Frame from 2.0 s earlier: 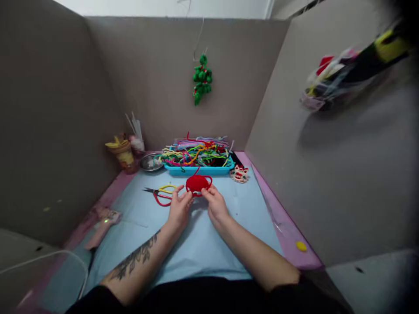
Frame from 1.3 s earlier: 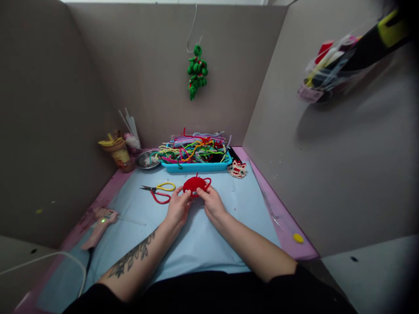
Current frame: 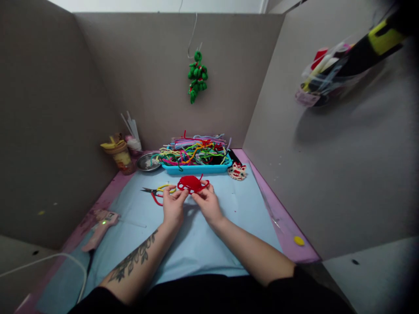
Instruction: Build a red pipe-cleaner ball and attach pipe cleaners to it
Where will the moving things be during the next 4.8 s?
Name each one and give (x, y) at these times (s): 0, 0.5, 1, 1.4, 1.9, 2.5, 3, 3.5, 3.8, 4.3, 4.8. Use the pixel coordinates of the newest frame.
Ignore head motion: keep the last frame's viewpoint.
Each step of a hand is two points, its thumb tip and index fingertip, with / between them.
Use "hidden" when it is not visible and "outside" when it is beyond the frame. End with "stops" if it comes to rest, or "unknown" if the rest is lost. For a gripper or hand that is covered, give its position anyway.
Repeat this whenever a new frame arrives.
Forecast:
red pipe-cleaner ball with a loose tail: (191, 183) (188, 185) (194, 192) (198, 194) (198, 193) (173, 178) (169, 184) (186, 197) (189, 195) (195, 196) (189, 205)
left hand: (188, 190)/(175, 187) (182, 187)/(174, 185) (189, 190)/(181, 183) (192, 193)/(186, 185) (193, 194)/(186, 185) (165, 178)/(164, 172) (159, 188)/(160, 178) (176, 201)/(178, 187) (182, 197)/(184, 188) (192, 206)/(183, 186) (196, 216)/(188, 191)
right hand: (193, 193)/(193, 195) (191, 196)/(192, 195) (199, 189)/(199, 178) (199, 192)/(200, 179) (197, 192)/(198, 181) (212, 182)/(209, 177) (210, 189)/(210, 186) (196, 205)/(196, 197) (198, 197)/(196, 193) (197, 203)/(196, 198) (191, 209)/(191, 213)

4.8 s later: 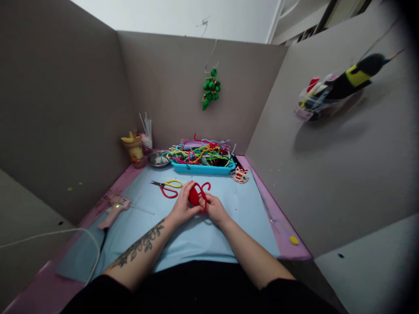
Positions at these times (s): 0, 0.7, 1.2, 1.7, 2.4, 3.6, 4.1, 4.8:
red pipe-cleaner ball with a loose tail: (196, 196) (192, 196) (195, 196) (199, 197) (198, 199) (198, 199) (193, 187) (193, 188)
left hand: (202, 207)/(196, 183) (200, 203)/(196, 186) (201, 207)/(198, 184) (202, 209)/(201, 187) (202, 210)/(204, 191) (190, 192)/(194, 185) (186, 186)/(185, 180) (189, 190)/(186, 179)
right hand: (198, 199)/(197, 204) (199, 201)/(197, 198) (199, 200)/(199, 202) (204, 197)/(201, 200) (200, 209)/(196, 202) (208, 196)/(199, 190) (219, 185)/(210, 187) (200, 199)/(199, 196)

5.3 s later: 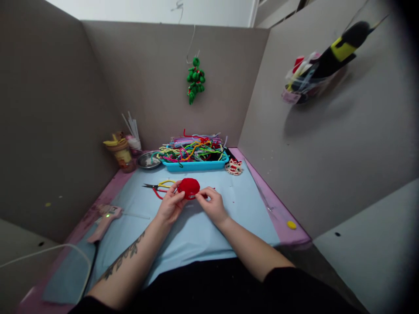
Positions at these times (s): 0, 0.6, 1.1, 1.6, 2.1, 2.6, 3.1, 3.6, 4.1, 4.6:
left hand: (185, 192)/(180, 180) (188, 193)/(183, 182) (190, 193)/(181, 183) (187, 190)/(179, 180) (187, 190)/(179, 183) (185, 189)/(177, 184) (188, 191)/(179, 182) (194, 195)/(178, 181) (191, 194)/(178, 182) (183, 191)/(172, 179)

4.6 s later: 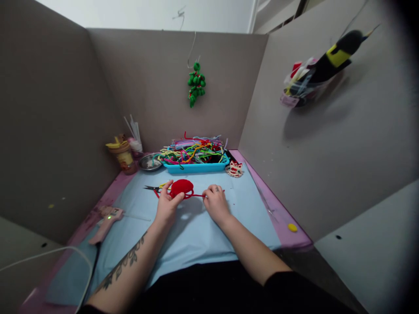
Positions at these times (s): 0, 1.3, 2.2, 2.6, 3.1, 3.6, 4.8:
left hand: (184, 192)/(173, 181) (186, 191)/(175, 181) (190, 193)/(182, 184) (194, 197)/(183, 183) (190, 194)/(176, 181) (188, 193)/(171, 181) (185, 192)/(170, 181)
right hand: (206, 196)/(203, 197) (204, 190)/(208, 194) (215, 186)/(216, 193) (212, 186)/(213, 194) (210, 184)/(211, 191) (202, 181)/(205, 190) (187, 194)/(190, 194)

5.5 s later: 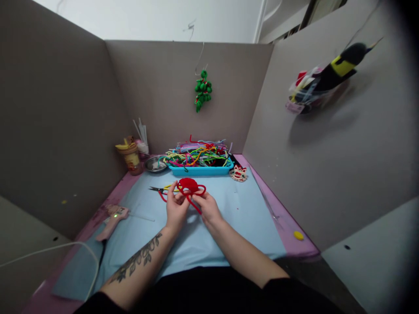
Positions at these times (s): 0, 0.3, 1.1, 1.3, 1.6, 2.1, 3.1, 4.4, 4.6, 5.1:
red pipe-cleaner ball with a loose tail: (187, 187) (184, 186) (186, 187) (187, 187) (188, 186) (189, 186) (190, 186) (188, 186) (190, 187) (193, 204)
left hand: (191, 195)/(176, 182) (188, 194)/(173, 182) (191, 194)/(176, 181) (190, 194)/(175, 181) (190, 193)/(175, 181) (192, 194)/(176, 181) (192, 195)/(177, 182) (191, 195)/(178, 182) (195, 197)/(182, 183) (188, 201)/(187, 183)

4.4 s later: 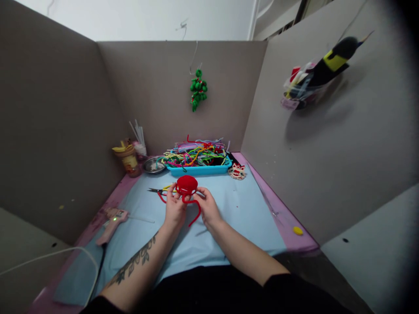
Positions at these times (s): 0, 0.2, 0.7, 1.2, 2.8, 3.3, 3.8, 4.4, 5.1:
red pipe-cleaner ball with a loose tail: (187, 186) (189, 187) (192, 204) (187, 197) (189, 199) (192, 202) (191, 201) (186, 196) (183, 193)
left hand: (190, 195)/(176, 182) (194, 197)/(181, 183) (187, 201)/(186, 183) (192, 203)/(188, 186) (195, 208)/(193, 190) (194, 205)/(194, 191) (198, 212)/(194, 188) (192, 206)/(188, 187) (190, 199)/(185, 184)
right hand: (195, 194)/(196, 190) (195, 193)/(200, 189) (196, 198)/(199, 194) (195, 198)/(199, 191) (195, 196)/(197, 191) (196, 194)/(197, 192) (197, 198)/(196, 187) (197, 197)/(199, 193) (194, 203)/(189, 201)

